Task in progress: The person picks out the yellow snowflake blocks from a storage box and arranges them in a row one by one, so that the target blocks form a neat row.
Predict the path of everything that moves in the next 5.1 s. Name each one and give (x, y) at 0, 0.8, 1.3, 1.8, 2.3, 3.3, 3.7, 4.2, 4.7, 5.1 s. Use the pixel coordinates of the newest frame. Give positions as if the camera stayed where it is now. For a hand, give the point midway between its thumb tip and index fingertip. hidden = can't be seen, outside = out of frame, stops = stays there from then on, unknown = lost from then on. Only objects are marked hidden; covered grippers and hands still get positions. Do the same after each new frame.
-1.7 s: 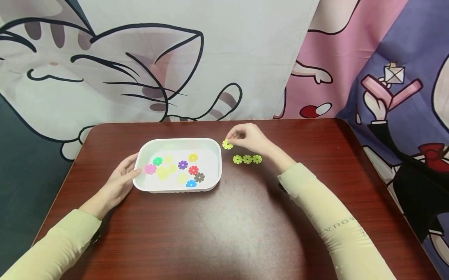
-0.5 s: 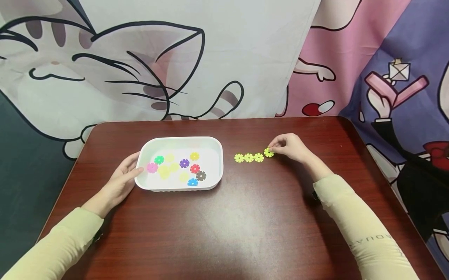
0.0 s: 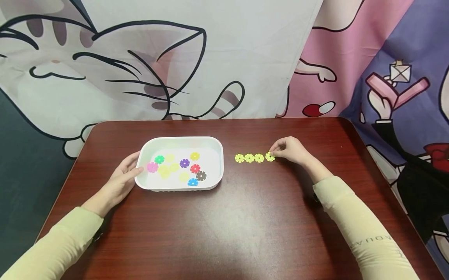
right hand: (271, 154) (270, 156) (269, 154) (256, 144) (230, 141) (183, 164) (180, 172) (180, 177) stops

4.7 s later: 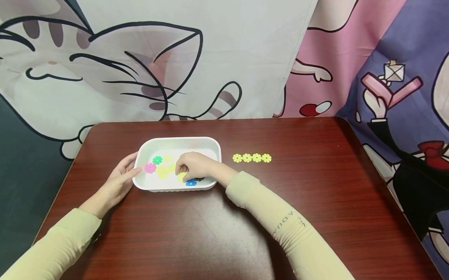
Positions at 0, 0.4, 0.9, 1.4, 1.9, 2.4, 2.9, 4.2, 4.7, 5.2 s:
yellow snowflake block: (181, 177) (181, 177) (182, 179) (178, 174) (190, 159) (209, 149) (234, 143) (276, 156) stops
right hand: (179, 179) (179, 179) (179, 178) (175, 171) (187, 156) (208, 146) (233, 139) (277, 153) stops

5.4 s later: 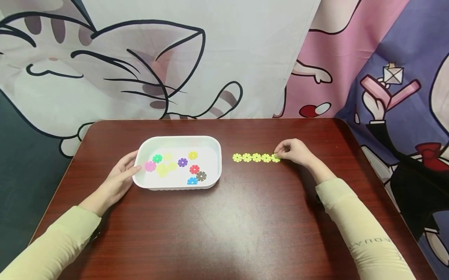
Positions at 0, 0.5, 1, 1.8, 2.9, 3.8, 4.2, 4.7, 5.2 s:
right hand: (276, 155) (274, 152) (260, 141) (220, 134) (171, 155) (169, 165) stops

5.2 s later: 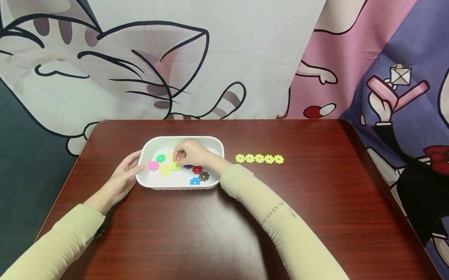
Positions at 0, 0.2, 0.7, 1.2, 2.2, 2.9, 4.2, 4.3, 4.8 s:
yellow snowflake block: (175, 166) (177, 164) (189, 147) (215, 135) (266, 136) (287, 151) (289, 159) stops
right hand: (173, 164) (175, 162) (188, 145) (216, 131) (269, 134) (289, 148) (291, 156) stops

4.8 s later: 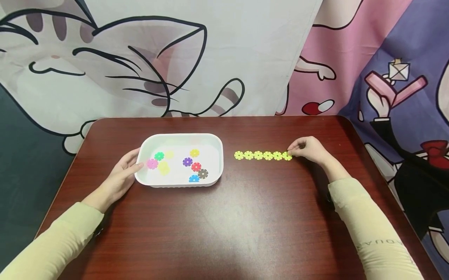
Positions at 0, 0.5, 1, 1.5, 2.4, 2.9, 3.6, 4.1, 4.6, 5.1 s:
right hand: (289, 152) (281, 143) (257, 135) (233, 135) (191, 143) (171, 154) (160, 166) stops

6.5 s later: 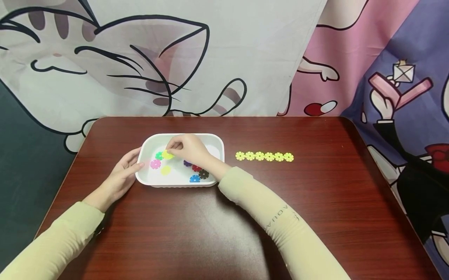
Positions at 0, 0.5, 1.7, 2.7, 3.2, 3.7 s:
yellow snowflake block: (168, 154) (184, 143) (247, 139) (289, 147) (297, 155) (299, 157)
right hand: (165, 151) (183, 139) (247, 134) (291, 143) (300, 152) (301, 153)

